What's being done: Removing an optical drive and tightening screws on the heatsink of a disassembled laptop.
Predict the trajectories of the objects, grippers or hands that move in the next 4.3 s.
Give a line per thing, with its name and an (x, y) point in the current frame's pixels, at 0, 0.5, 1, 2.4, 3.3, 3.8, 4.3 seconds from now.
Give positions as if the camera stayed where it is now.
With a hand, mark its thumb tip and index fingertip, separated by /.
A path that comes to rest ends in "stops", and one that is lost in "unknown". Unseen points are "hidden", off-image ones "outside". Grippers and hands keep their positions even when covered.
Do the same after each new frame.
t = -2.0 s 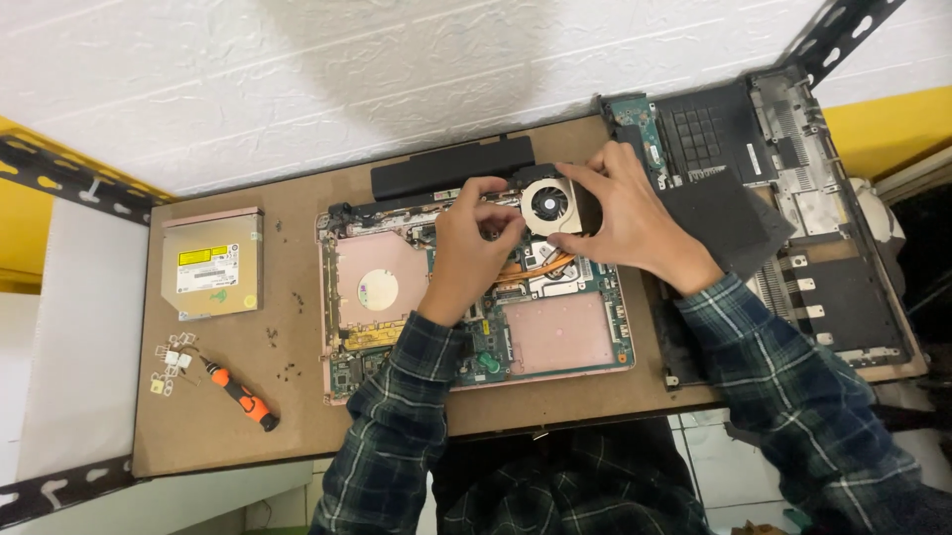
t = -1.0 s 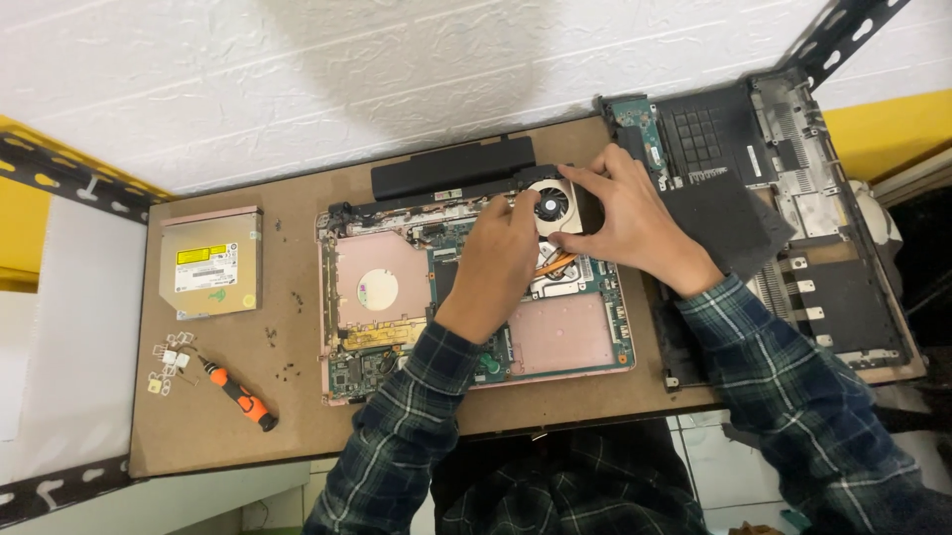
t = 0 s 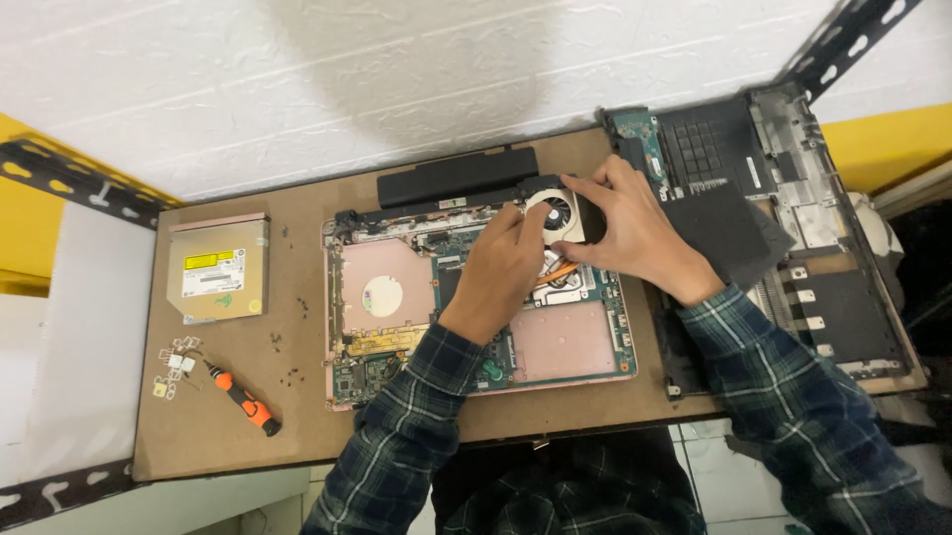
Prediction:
orange and black screwdriver: (242, 398) (242, 398) (242, 398) (242, 398) (242, 398) (179, 422) (233, 329)
left hand: (534, 234)/(546, 206) (528, 237)/(533, 199) (531, 238)/(540, 208) (539, 228)/(509, 187) (260, 399)/(221, 422) (173, 427)/(158, 432) (210, 347)/(207, 330)
right hand: (561, 251)/(563, 182) (560, 250)/(562, 182) (559, 248)/(561, 182) (545, 233)/(537, 236) (543, 251)/(538, 255) (549, 249)/(545, 258) (545, 265)/(540, 270)

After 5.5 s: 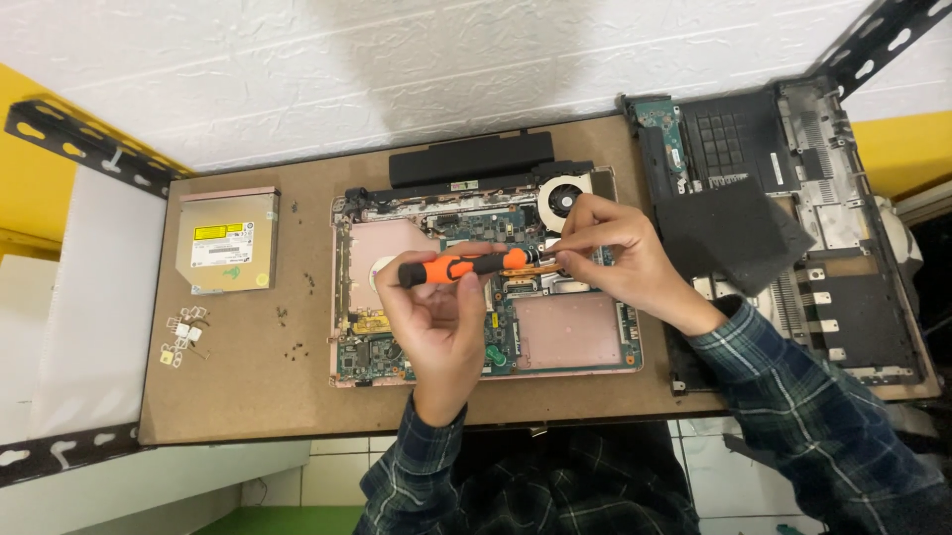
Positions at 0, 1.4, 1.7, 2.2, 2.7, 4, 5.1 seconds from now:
orange and black screwdriver: (472, 266) (486, 155) (484, 162) (501, 173) (505, 182) (518, 187) (531, 181)
left hand: (471, 274)/(429, 255) (470, 146)/(473, 126) (519, 180)/(476, 134) (541, 195)/(500, 169) (545, 202)/(509, 175) (547, 208)/(520, 175) (551, 208)/(539, 190)
right hand: (554, 255)/(545, 254) (563, 235)/(566, 187) (563, 236)/(565, 186) (566, 243)/(567, 189) (567, 241)/(568, 189) (562, 233)/(564, 204) (551, 230)/(553, 225)

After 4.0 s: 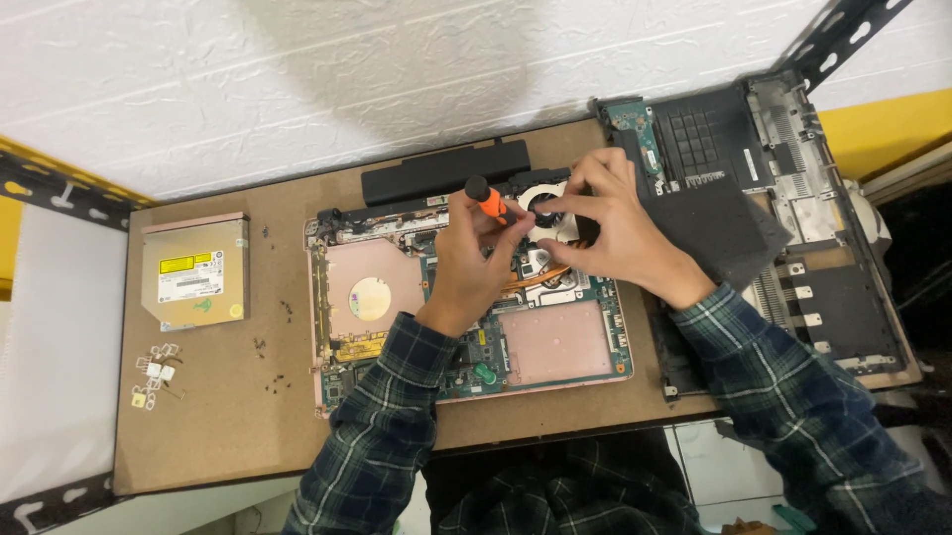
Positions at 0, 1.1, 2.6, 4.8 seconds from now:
orange and black screwdriver: (495, 205) (508, 198) (500, 202) (462, 199)
left hand: (527, 222)/(496, 190) (531, 222)/(516, 205) (524, 219)/(519, 191) (500, 209)/(475, 185)
right hand: (543, 245)/(543, 216) (532, 241)/(534, 237) (537, 239)/(536, 235) (541, 218)/(544, 215)

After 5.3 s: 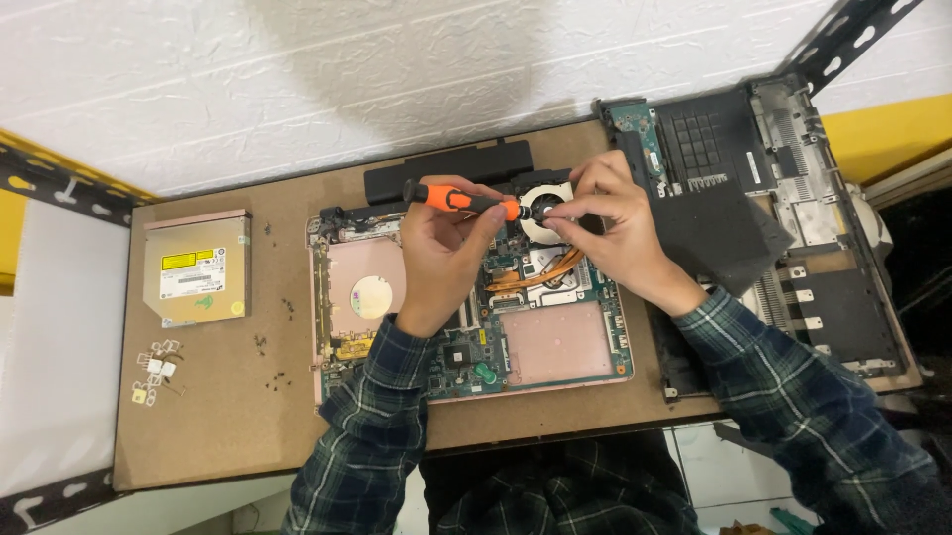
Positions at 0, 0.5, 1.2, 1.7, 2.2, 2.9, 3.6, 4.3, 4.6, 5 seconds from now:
orange and black screwdriver: (469, 202) (469, 204) (461, 200) (458, 186) (501, 217) (513, 223) stops
left hand: (503, 210)/(481, 190) (506, 213)/(481, 192) (498, 210)/(469, 185) (493, 205)/(463, 178) (535, 235)/(510, 210) (542, 238)/(523, 213) stops
right hand: (544, 220)/(549, 215) (545, 220)/(549, 217) (542, 225)/(544, 204) (566, 257)/(549, 197) (578, 245)/(559, 191) (577, 246)/(558, 192) (579, 247)/(569, 231) (572, 244)/(566, 240) stops

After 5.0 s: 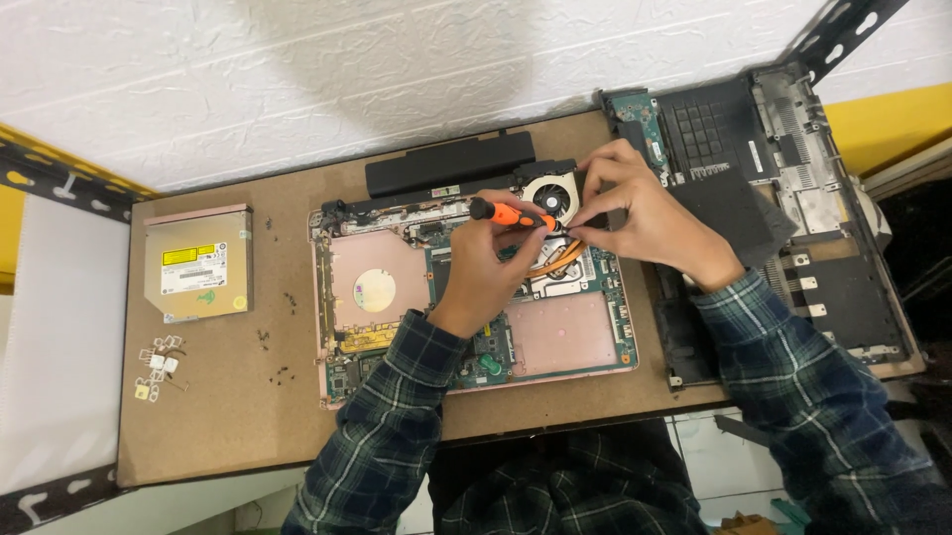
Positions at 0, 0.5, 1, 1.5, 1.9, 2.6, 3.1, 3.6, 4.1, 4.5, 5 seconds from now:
orange and black screwdriver: (516, 215) (503, 211) (511, 215) (520, 220) (551, 205) (570, 193) (568, 192) (569, 184) (562, 183) (562, 186) (564, 191)
left hand: (541, 228)/(522, 204) (537, 226)/(513, 204) (542, 231)/(519, 205) (547, 234)/(529, 208) (568, 226)/(562, 199) (591, 222)/(580, 201) (604, 212)/(581, 191) (599, 202)/(578, 186) stops

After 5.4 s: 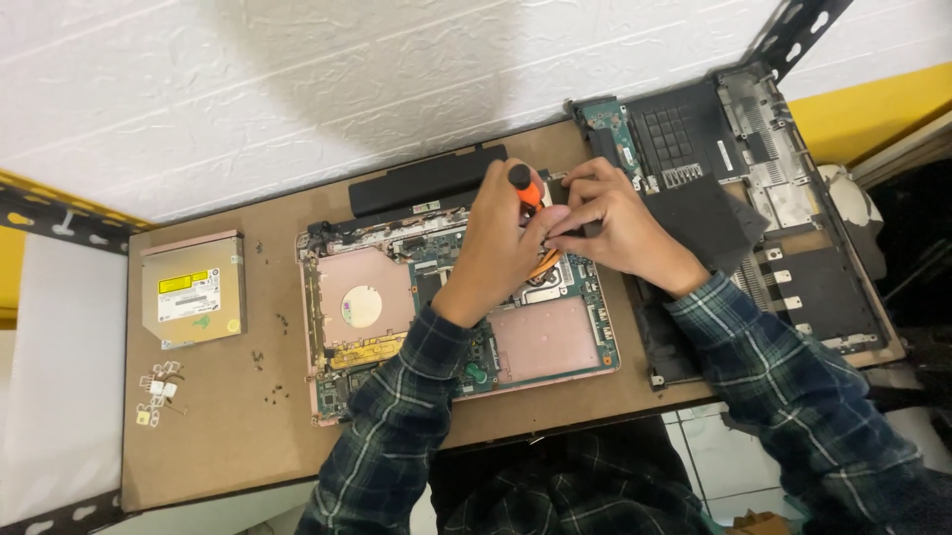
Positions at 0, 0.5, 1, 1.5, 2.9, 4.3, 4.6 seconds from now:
left hand: (569, 212)/(542, 196) (572, 209)/(543, 192) (565, 211)/(542, 196) (562, 209)/(543, 195) (544, 222)/(534, 204) (543, 217)/(522, 188) (546, 218)/(530, 187)

